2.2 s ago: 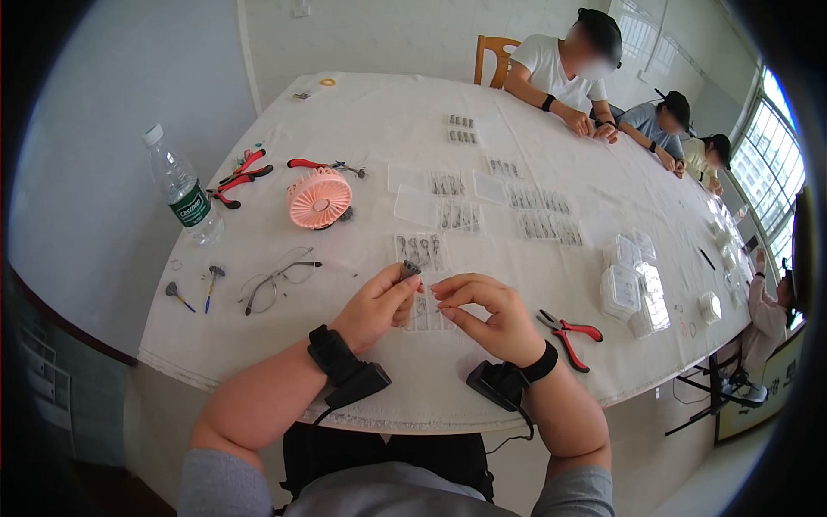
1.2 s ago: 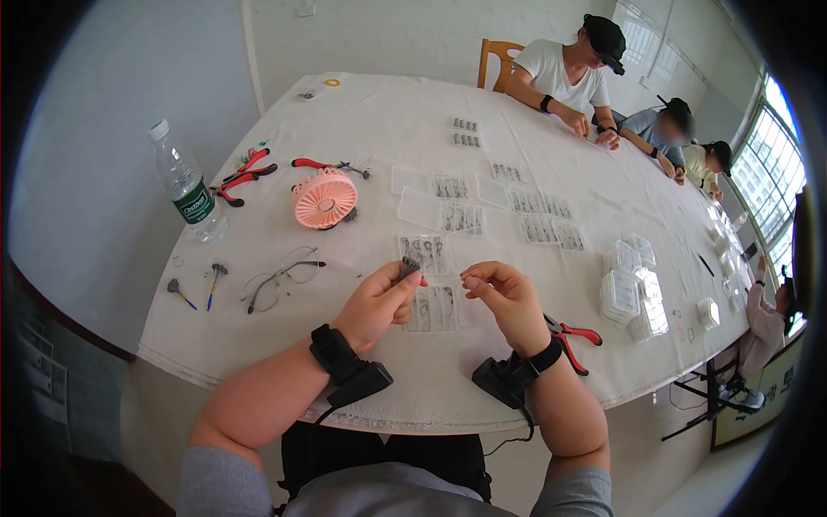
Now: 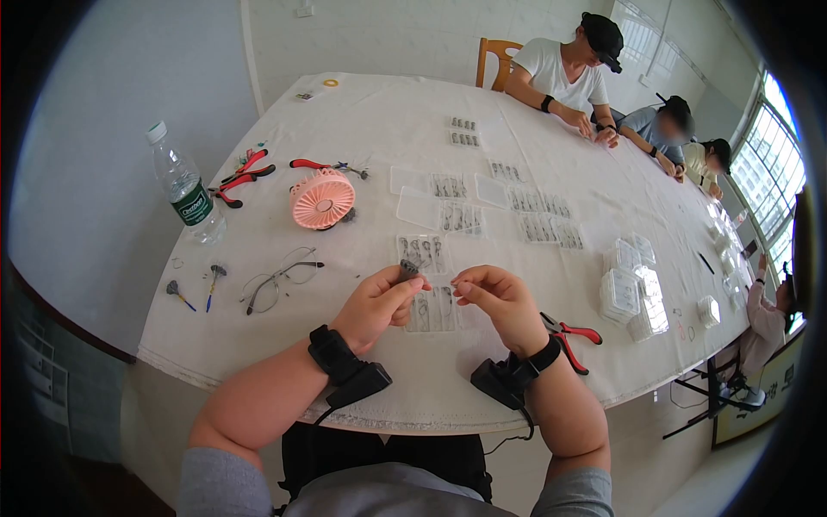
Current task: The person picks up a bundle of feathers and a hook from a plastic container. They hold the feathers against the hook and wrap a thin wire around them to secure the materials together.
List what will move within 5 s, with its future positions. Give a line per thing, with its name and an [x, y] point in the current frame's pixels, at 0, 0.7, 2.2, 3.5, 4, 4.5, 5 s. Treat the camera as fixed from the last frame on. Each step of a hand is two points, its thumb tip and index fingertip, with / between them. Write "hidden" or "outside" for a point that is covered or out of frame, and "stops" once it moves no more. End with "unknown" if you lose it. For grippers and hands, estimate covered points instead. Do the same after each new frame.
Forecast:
bundle of dark metal fishing hooks: [407, 269] [407, 272] [404, 275] [405, 274] [401, 271] [398, 270] [411, 288]
left hand: [416, 281]/[424, 290] [419, 286]/[425, 293] [420, 289]/[425, 293] [421, 289]/[427, 296] [420, 284]/[421, 292] [420, 283]/[417, 289] [424, 298]/[411, 299]

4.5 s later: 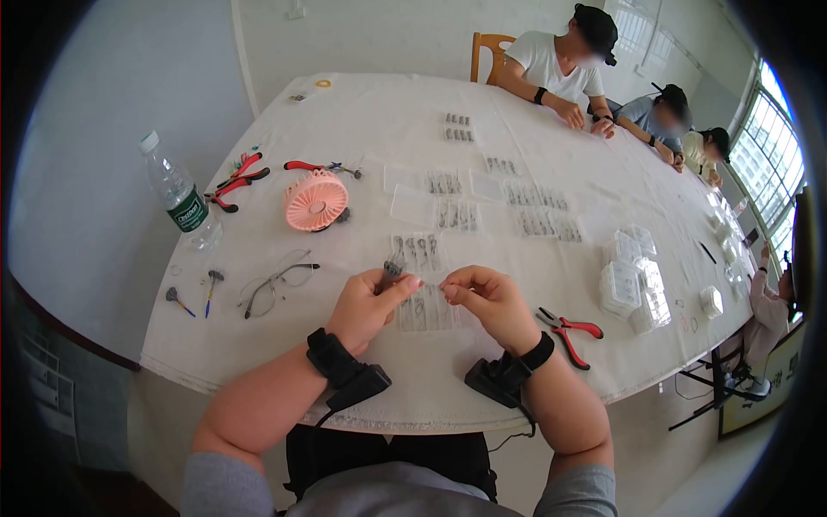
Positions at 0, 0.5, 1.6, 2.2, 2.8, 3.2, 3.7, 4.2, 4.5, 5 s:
bundle of dark metal fishing hooks: [392, 270] [405, 287] [410, 286] [413, 285] stops
left hand: [414, 282]/[412, 289] [419, 297]/[405, 298] [421, 299]/[404, 309] [417, 300]/[415, 303] [415, 306]/[422, 304] [423, 305]/[427, 306] [421, 300]/[421, 302] [421, 302]/[415, 308] [424, 304]/[418, 309] [420, 304]/[420, 304]

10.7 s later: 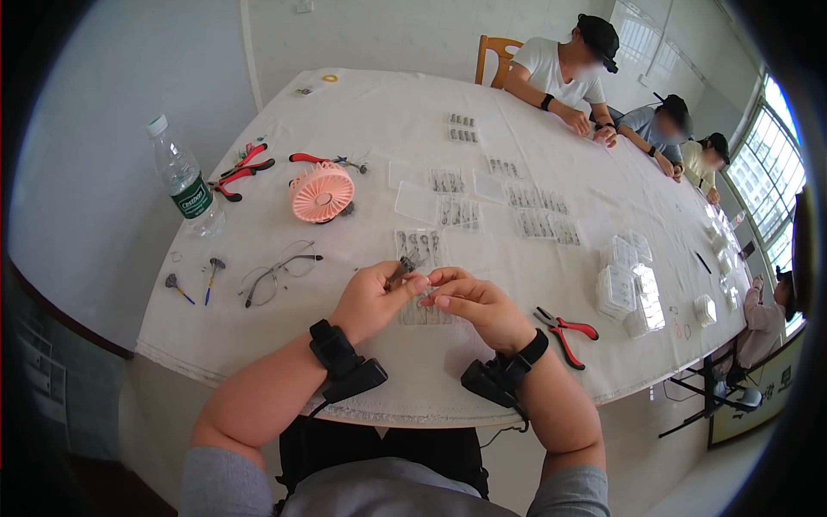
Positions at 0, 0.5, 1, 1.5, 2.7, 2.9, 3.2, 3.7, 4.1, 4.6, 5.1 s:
right hand: [441, 302]/[429, 303] [443, 301]/[436, 295] [447, 294]/[437, 291] [444, 291]/[438, 290] [447, 295]/[447, 295] [447, 296]/[447, 293] [445, 293]/[447, 291] [444, 291]/[448, 288] [447, 292]/[450, 289] [447, 292]/[447, 284] [435, 303]/[438, 297]

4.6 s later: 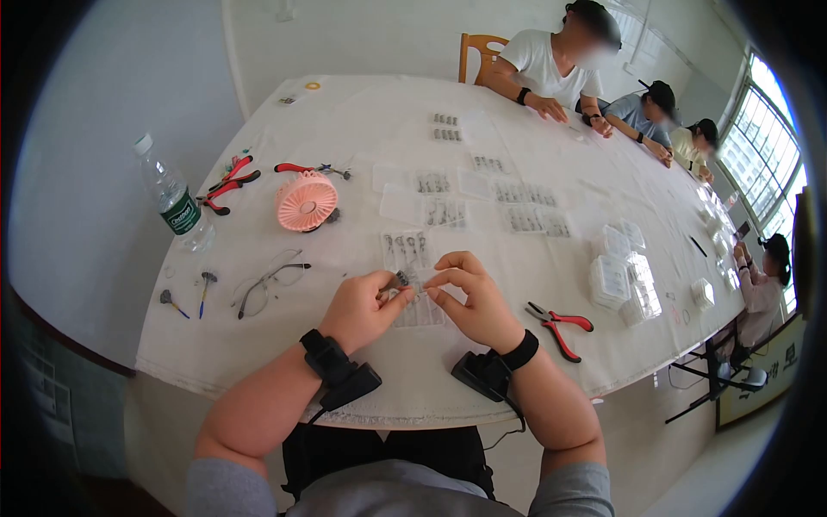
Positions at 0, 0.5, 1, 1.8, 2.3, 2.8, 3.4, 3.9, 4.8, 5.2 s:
bundle of dark metal fishing hooks: [401, 279] [400, 278] [398, 276] [387, 268] [393, 270] [397, 276] [404, 285] [385, 269] stops
single fishing hook with thin line: hidden hidden hidden hidden hidden hidden hidden [444, 282] [469, 278] [476, 275]
left hand: [410, 294]/[391, 296] [410, 294]/[396, 299] [409, 294]/[398, 296] [400, 280]/[387, 286] [400, 281]/[393, 280] [406, 287]/[390, 290] [413, 298]/[397, 299] [397, 281]/[391, 286] [397, 281]/[386, 289] unknown
right hand: [434, 293]/[433, 285] [422, 304]/[425, 298] [429, 301]/[429, 294] [439, 295]/[439, 288] [435, 301]/[435, 292] [438, 292]/[436, 279] [416, 310]/[420, 299] [454, 279]/[459, 276] [484, 264]/[487, 263] [493, 261]/[498, 261]

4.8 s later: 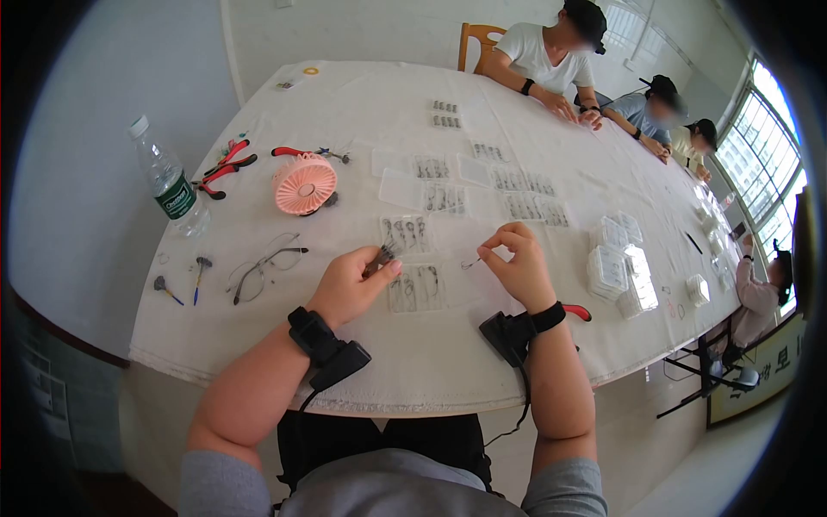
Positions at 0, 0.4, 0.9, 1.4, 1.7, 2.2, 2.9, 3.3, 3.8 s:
bundle of dark metal fishing hooks: [384, 255] [385, 255] [386, 255] [385, 256] [385, 256] [385, 254] [392, 265] stops
right hand: [485, 250]/[488, 249] [494, 248]/[498, 248] [497, 250]/[501, 251] [500, 250]/[504, 253] [499, 251]/[504, 253] [507, 236]/[513, 237] [434, 297]/[437, 288] [434, 293]/[430, 283] [436, 295]/[429, 283]

